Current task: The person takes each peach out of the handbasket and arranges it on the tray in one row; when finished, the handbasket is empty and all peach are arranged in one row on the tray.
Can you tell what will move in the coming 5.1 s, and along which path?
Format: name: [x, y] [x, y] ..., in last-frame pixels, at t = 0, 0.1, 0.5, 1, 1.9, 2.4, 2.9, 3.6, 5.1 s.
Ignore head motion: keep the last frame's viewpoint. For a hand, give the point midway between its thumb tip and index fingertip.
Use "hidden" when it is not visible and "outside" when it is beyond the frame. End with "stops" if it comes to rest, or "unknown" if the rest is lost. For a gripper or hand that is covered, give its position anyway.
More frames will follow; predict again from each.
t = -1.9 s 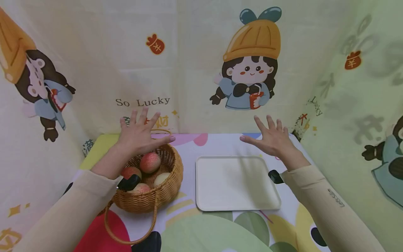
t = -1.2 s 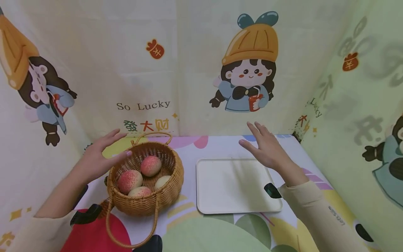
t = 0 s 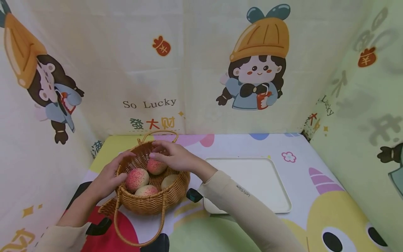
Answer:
pink and cream peach: [169, 183] [169, 183] [169, 183] [167, 174] [163, 158] [212, 151] [220, 171] [215, 174] [216, 175]
right hand: [149, 150] [146, 154] [145, 174] [165, 187] [163, 155] [208, 151] [215, 174] [213, 175] [133, 166]

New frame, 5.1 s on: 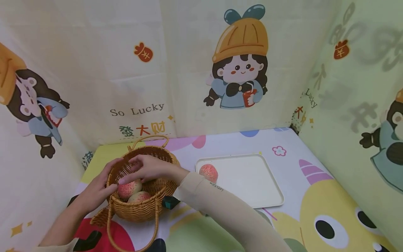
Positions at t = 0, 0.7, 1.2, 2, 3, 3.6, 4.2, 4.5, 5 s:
pink and cream peach: [140, 198] [137, 198] [138, 198] [145, 159] [228, 158] [229, 171] [234, 168] stops
right hand: [123, 174] [132, 201] [138, 201] [140, 157] [228, 155] [229, 169] [217, 158] [180, 150] [129, 161]

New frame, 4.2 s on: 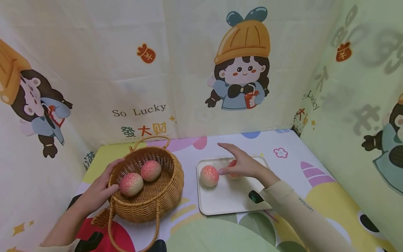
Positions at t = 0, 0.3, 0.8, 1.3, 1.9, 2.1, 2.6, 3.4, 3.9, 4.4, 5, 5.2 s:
pink and cream peach: [131, 184] [131, 184] [131, 184] [130, 185] [132, 193] [134, 194] [135, 195] [138, 195] [141, 167] [196, 150] [251, 153] [260, 158]
right hand: [218, 159] [182, 151] [131, 162] [124, 180] [128, 190] [133, 195] [133, 196] [132, 198] [140, 166] [197, 148] [252, 150] [259, 155]

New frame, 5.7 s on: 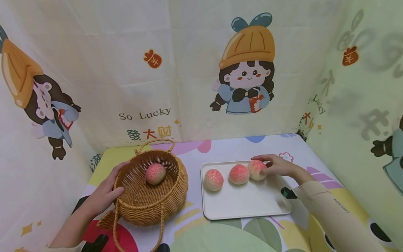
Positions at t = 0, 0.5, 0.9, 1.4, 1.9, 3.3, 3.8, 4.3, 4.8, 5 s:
pink and cream peach: [156, 174] [156, 174] [156, 174] [156, 174] [156, 174] [153, 178] [154, 183] [154, 187] [152, 171] [170, 163]
right hand: [256, 167] [253, 173] [254, 176] [229, 155] [154, 151] [145, 173] [151, 180] [150, 189] [150, 168] [168, 158]

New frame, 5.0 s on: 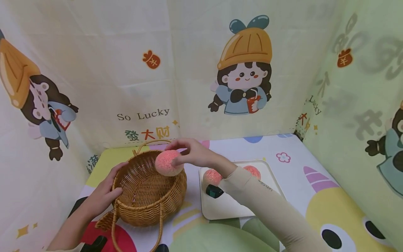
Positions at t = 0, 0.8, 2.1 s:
pink and cream peach: [169, 163] [261, 153] [269, 174]
right hand: [167, 158] [262, 148] [270, 176]

